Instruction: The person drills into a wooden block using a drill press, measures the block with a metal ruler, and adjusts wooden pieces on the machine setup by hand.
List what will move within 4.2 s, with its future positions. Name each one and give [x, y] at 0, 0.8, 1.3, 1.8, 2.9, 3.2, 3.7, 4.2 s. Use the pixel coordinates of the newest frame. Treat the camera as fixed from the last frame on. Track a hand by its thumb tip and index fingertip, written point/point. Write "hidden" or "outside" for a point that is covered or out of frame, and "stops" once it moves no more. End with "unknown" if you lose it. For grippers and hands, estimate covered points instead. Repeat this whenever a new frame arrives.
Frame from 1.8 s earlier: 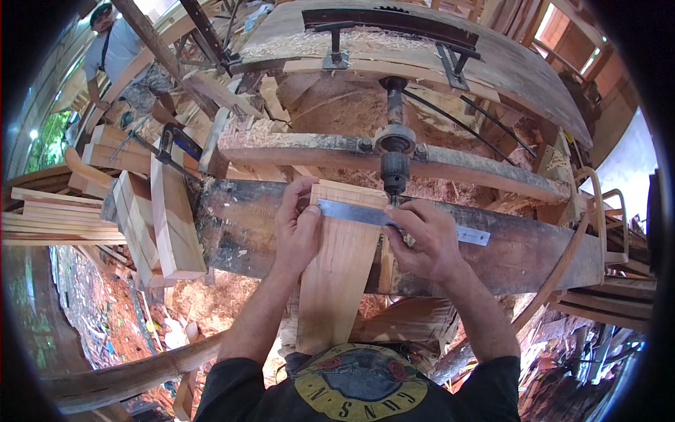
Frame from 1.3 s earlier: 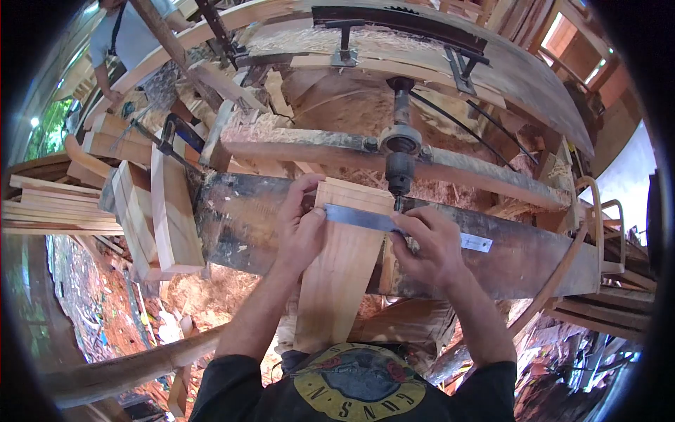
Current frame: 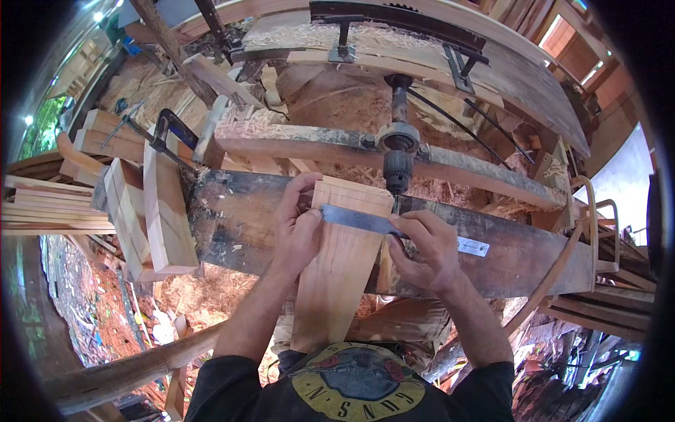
light wooden block: [337, 260] [334, 262] [333, 261] [334, 260] [323, 260] [312, 259] [312, 259] [306, 261]
metal ruler: [403, 229] [400, 226] [402, 220] [404, 220] [394, 221] [390, 221] [384, 224] [367, 224]
left hand: [315, 216]/[317, 176] [317, 211]/[317, 177] [320, 205]/[319, 177] [319, 206]/[319, 177] [298, 213]/[295, 175] [297, 209]/[283, 175] [294, 183]/[292, 171] [287, 219]/[288, 173]
right hand: [395, 239]/[395, 220] [394, 235]/[396, 218] [397, 233]/[398, 214] [398, 230]/[400, 213] [389, 232]/[391, 216] [391, 232]/[394, 213] [385, 235]/[385, 214] [370, 237]/[362, 219]

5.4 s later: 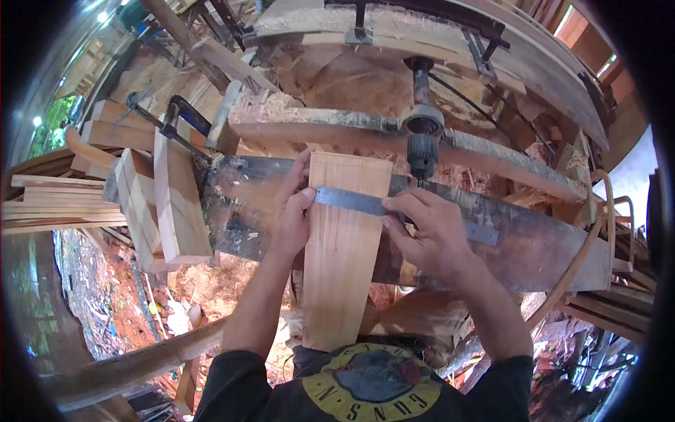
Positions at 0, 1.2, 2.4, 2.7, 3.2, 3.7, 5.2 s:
metal ruler: [405, 211] [396, 192] [393, 189] stops
left hand: [311, 195]/[309, 151] [319, 181]/[317, 152] stops
right hand: [392, 221]/[393, 208] [385, 199]/[389, 186] stops

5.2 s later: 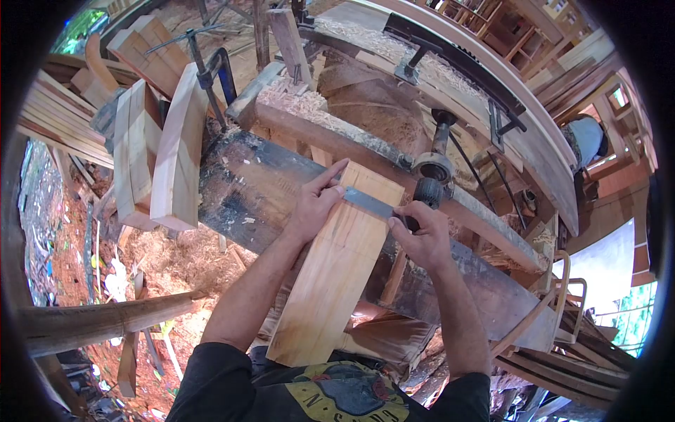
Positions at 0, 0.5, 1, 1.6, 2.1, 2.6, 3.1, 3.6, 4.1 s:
light wooden block: [333, 262] [334, 261] [333, 261] [330, 262] [328, 262] [328, 262] [329, 262] [323, 259] [307, 247]
metal ruler: [402, 217] [403, 217] [404, 205] [406, 202] [409, 203] [408, 204] [410, 215] [479, 275] [474, 294]
left hand: [340, 191]/[343, 163] [339, 190]/[343, 163] [337, 192]/[343, 163] [337, 192]/[342, 169] [336, 192]/[343, 169] [336, 192]/[343, 169] [335, 192]/[334, 170] [334, 190]/[337, 174] [332, 208]/[322, 186]
right hand: [394, 223]/[399, 215] [394, 223]/[400, 215] [396, 211]/[402, 204] [396, 205]/[402, 195] [397, 206]/[402, 197] [397, 207]/[403, 196] [398, 220]/[404, 209] [479, 273]/[485, 260] [471, 300]/[478, 291]

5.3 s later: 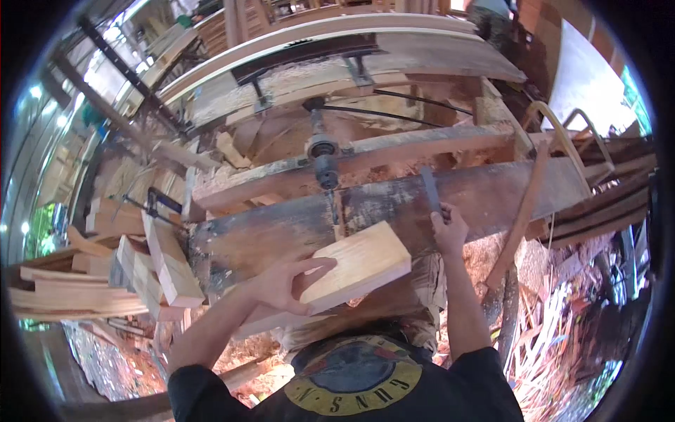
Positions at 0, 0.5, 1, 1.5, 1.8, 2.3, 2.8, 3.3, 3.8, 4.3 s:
light wooden block: [332, 279] [323, 255] [305, 237] stops
metal ruler: [436, 209] [438, 207] [441, 208] [444, 209] [444, 207] [444, 206] [443, 213] [450, 207] [448, 204] [458, 202]
pair of wooden blocks: [142, 280] [142, 280] [142, 280] [135, 273] [137, 273] [160, 313] [204, 346] [266, 351] [274, 344] [280, 338]
left hand: [306, 313]/[331, 261] [290, 268]/[309, 243] [319, 282]/[307, 262] [144, 260]/[120, 268] [147, 267]/[127, 277] [161, 315]/[143, 322] [221, 352]/[196, 359] [275, 360]/[256, 354] [287, 356]/[271, 344] [294, 364]/[278, 357]
right hand: [436, 213]/[440, 205] [437, 213]/[440, 205] [439, 211]/[441, 206] [441, 207]/[441, 202] [444, 208]/[442, 203] [444, 208]/[442, 203] [443, 205]/[441, 202] [446, 204]/[445, 202] [451, 202]/[447, 209] [456, 207]/[453, 206]

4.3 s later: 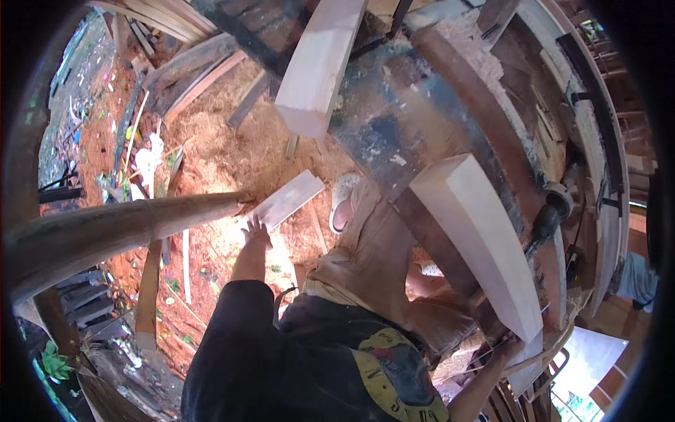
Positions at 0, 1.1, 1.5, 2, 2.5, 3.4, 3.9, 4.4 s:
metal ruler: [522, 331] [518, 330] [515, 330] [515, 333] [517, 332] [520, 331] [534, 355] [491, 384]
pair of wooden blocks: [285, 202] [291, 222] [291, 222] [291, 222] [291, 222] [291, 222] hidden hidden
light wooden block: [320, 61] [289, 75] [239, 214] [279, 197] [285, 198] [355, 295] hidden hidden
long curved wooden strip: [527, 362] [527, 362] [527, 362] [527, 362] [527, 362] [527, 362] [527, 362] [509, 375]
left hand: [271, 241]/[264, 216] [330, 112]/[287, 80] [258, 263]/[229, 243] [261, 226]/[251, 204] [256, 231]/[254, 200] [370, 92]/[365, 66] [519, 299]/[524, 285] [506, 327]/[508, 308]
right hand: [518, 331]/[517, 327] [522, 330]/[523, 326] [521, 328]/[523, 322] [522, 329]/[522, 325] [521, 330]/[518, 325] [518, 331]/[522, 325] [536, 359]/[539, 352] [493, 378]/[484, 385]

